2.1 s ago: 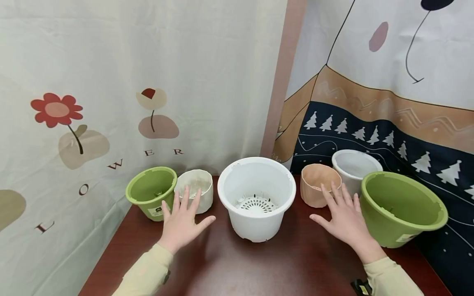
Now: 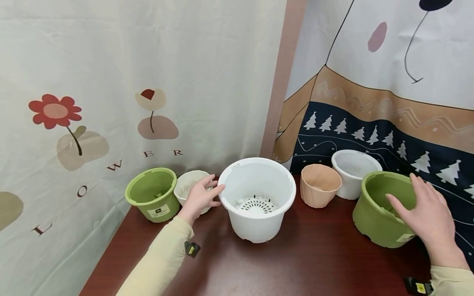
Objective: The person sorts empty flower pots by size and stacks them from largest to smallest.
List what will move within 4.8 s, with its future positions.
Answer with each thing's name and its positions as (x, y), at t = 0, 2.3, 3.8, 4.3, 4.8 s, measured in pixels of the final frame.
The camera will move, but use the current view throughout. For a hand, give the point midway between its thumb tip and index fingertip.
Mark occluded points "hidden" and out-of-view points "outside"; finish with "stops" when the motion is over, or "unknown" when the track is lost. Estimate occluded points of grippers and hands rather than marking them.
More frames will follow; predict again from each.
large green flower pot: (395, 209) hidden hidden hidden (375, 178)

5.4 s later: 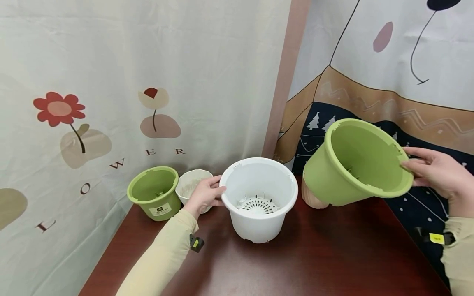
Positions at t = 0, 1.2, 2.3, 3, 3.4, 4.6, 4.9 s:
large green flower pot: (356, 163) (310, 148) (271, 168) (263, 178) (260, 181) stops
right hand: (394, 156) (340, 135) (293, 150) (283, 160) (279, 164) stops

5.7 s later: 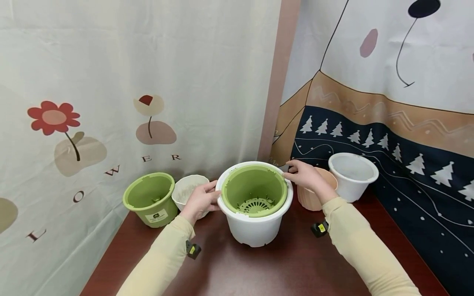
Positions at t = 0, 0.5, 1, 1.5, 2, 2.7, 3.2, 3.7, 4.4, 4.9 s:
left hand: (215, 187) (215, 187) (215, 187) (208, 188) (199, 192) (180, 191) (158, 188) (136, 188) (118, 194) (117, 197)
right hand: (279, 169) (280, 175) (276, 179) stops

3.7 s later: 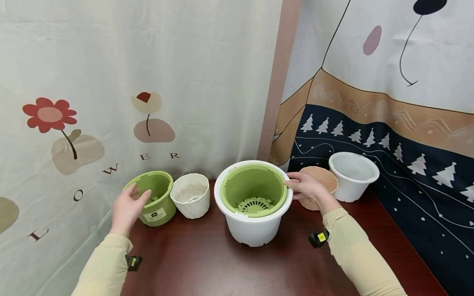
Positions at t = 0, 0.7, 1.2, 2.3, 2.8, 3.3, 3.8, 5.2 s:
smaller green flower pot: (150, 198) (150, 198) (150, 198) (146, 199) (138, 195) (130, 185) (135, 172) (175, 154)
left hand: (134, 187) (116, 193) (115, 196) (114, 205) (103, 204) (94, 197) (99, 184) (136, 158)

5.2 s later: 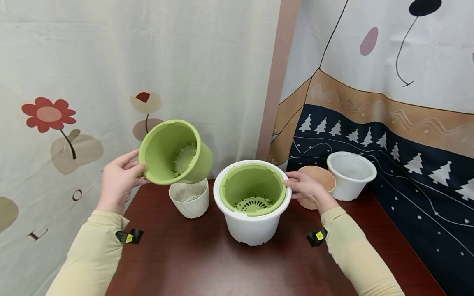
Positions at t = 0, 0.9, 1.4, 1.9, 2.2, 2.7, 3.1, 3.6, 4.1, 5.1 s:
smaller green flower pot: (175, 153) (208, 148) (223, 153) (236, 164) (241, 171) (246, 178) (248, 180) (251, 184) stops
left hand: (135, 157) (168, 149) (185, 152) (200, 159) (206, 163) (214, 169) (217, 171) (220, 175) (223, 177) (224, 179)

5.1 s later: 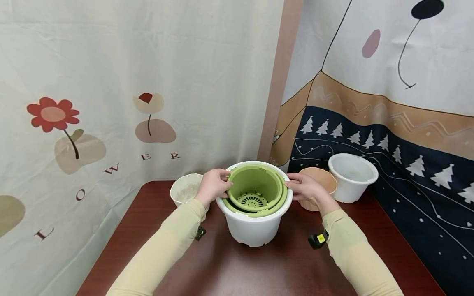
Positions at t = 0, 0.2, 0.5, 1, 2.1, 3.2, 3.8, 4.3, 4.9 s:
left hand: (225, 179) (224, 178) (220, 175) (211, 172) (212, 179) (214, 184) stops
right hand: (278, 180) (278, 180) (278, 180) (278, 180) (278, 180) (278, 180) (283, 176) (290, 174) (308, 174)

